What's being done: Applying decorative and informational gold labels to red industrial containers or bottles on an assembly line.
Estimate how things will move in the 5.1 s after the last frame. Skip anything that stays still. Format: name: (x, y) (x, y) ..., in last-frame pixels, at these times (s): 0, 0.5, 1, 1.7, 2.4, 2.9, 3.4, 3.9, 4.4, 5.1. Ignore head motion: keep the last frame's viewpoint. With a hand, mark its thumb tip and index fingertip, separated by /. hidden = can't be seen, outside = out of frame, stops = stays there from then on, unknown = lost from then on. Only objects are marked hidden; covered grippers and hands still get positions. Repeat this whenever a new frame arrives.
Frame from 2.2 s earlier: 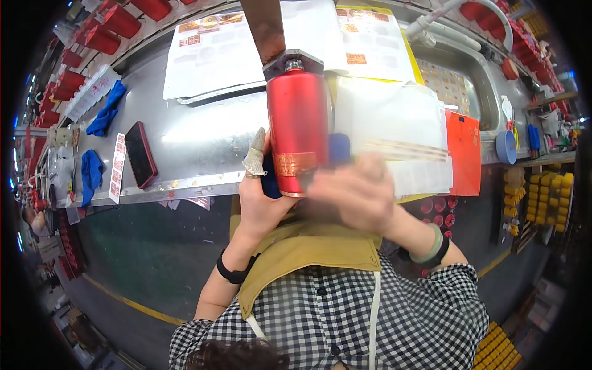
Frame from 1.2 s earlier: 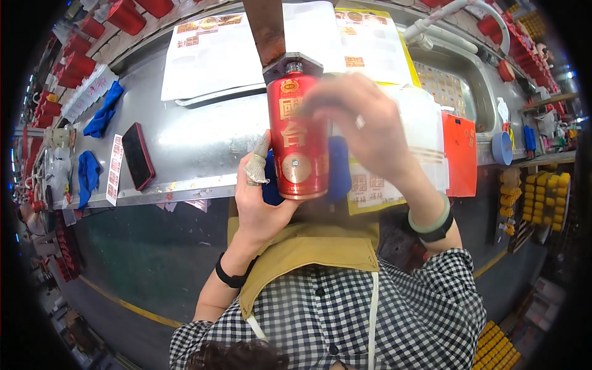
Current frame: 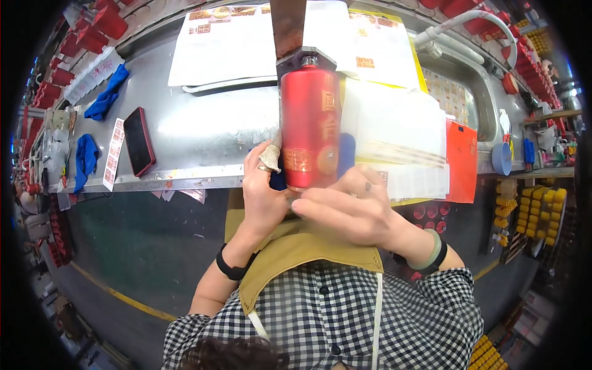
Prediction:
dark flat squeegee: (301, 205) (346, 161) (403, 207) (393, 169) (397, 163) (391, 172) (406, 164) (426, 124) (442, 84) (347, 88)
gold square decal label: hidden hidden (379, 185) (379, 185) (379, 185) (378, 184) (382, 168) (434, 92) (420, 77) (319, 90)
left hand: (300, 177)/(280, 135) (310, 182)/(286, 136) (312, 182)/(285, 131) (313, 183)/(283, 131) (314, 184)/(282, 130) (312, 182)/(283, 130) (311, 183)/(281, 131) (316, 187)/(277, 127) (326, 190)/(277, 123) (318, 127)/(288, 85)
right hand: (321, 198)/(311, 187) (351, 168)/(351, 155) (388, 199)/(400, 189) (382, 171)/(386, 165) (384, 172)/(387, 160) (381, 176)/(385, 170) (393, 158)/(388, 155) (435, 89)/(438, 88) (432, 78)/(428, 71) (331, 87)/(333, 67)

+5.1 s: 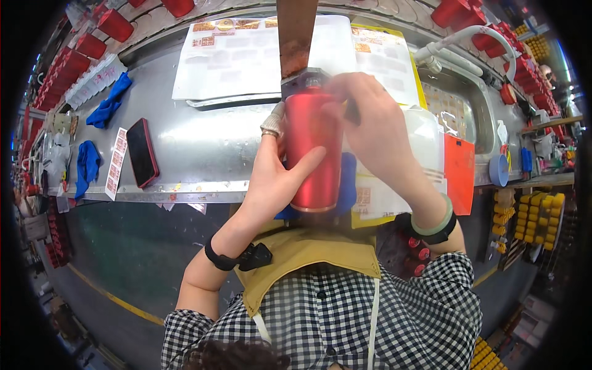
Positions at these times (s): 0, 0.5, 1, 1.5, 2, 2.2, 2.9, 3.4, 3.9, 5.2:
dark flat squeegee: (351, 111) (357, 117) (357, 120) (359, 119) (358, 119) (360, 119) (337, 183) (337, 182) (374, 150) hidden
gold square decal label: (324, 113) (319, 129) (319, 135) (319, 135) (319, 136) (319, 137) (319, 136) (319, 137) (318, 136) (330, 134)
left hand: (322, 148)/(293, 105) (321, 150)/(297, 111) (322, 155)/(297, 112) (317, 149)/(299, 110) (313, 145)/(297, 110) (306, 140)/(296, 110) (308, 145)/(295, 109) (309, 146)/(294, 109) (272, 126)/(268, 106) (277, 127)/(292, 115)
right hand: (335, 109)/(337, 90) (323, 110)/(340, 113) (321, 115)/(339, 115) (323, 112)/(340, 113) (324, 114)/(339, 113) (337, 110)/(341, 109) (331, 182)/(333, 168) (331, 180)/(332, 168) (381, 134)/(373, 122) (338, 191)/(319, 188)

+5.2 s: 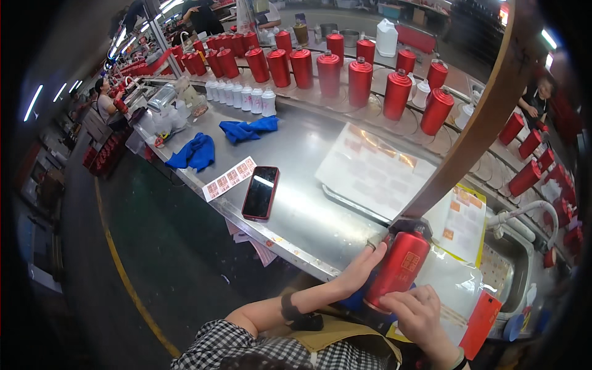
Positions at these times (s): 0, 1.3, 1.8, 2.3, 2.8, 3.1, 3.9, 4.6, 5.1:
dark flat squeegee: hidden (420, 231) (437, 246) (445, 277) (436, 279) (435, 280) (431, 284) stops
left hand: (380, 244)/(390, 239) (370, 233)/(380, 229) (378, 241)/(390, 242) (381, 244)/(391, 252) stops
right hand: (398, 303)/(390, 297) (419, 246)/(418, 235) (436, 256)/(437, 249) (448, 276)/(454, 267) (440, 276)/(446, 270) (438, 276)/(444, 271) (435, 279)/(440, 273) stops

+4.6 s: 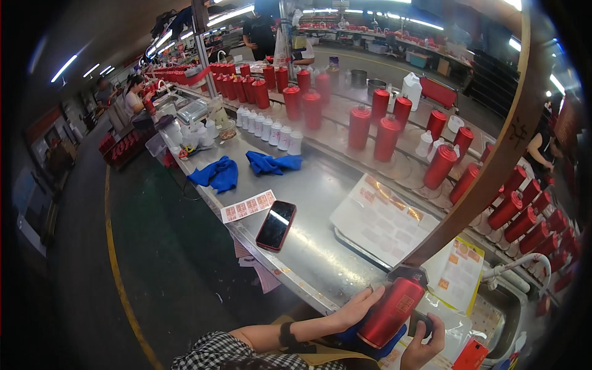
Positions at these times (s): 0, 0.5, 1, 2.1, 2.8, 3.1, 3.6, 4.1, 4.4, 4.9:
dark flat squeegee: (420, 325) (420, 324) (422, 325) hidden (413, 303) (415, 303) (393, 331) (407, 313) (415, 301) (426, 281)
left hand: (381, 287)/(390, 293) (379, 286)/(387, 293) (379, 287)/(386, 296) (369, 279)/(382, 281) (375, 277)/(387, 280) (375, 278)/(387, 280) (374, 280)/(386, 284) (370, 280)/(382, 281) (365, 278)/(380, 278) (362, 272)/(378, 275)
right hand: (422, 320)/(427, 316) (423, 320)/(427, 316) (425, 320)/(429, 313) (392, 333)/(387, 331) (417, 308)/(420, 303) (418, 307)/(422, 302) (394, 337)/(388, 333) (375, 334)/(372, 332) (418, 288)/(418, 280) (431, 284)/(435, 278)

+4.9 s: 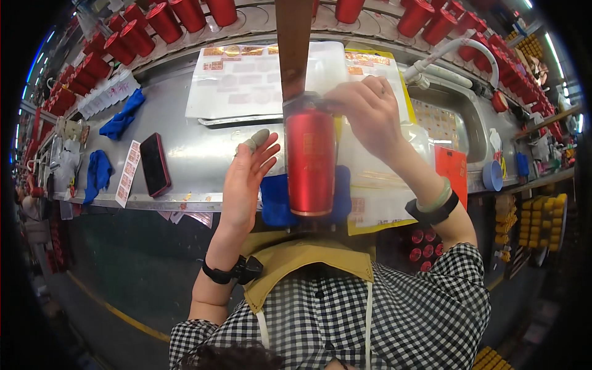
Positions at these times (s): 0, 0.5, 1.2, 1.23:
dark flat squeegee: (324, 105) (342, 135) stops
left hand: (236, 144)/(266, 133) (299, 138)/(291, 112) (304, 141)/(292, 113) (304, 141)/(293, 113)
right hand: (334, 106)/(332, 95) (318, 144)/(328, 119) (321, 128)/(329, 118) (319, 131)/(329, 118)

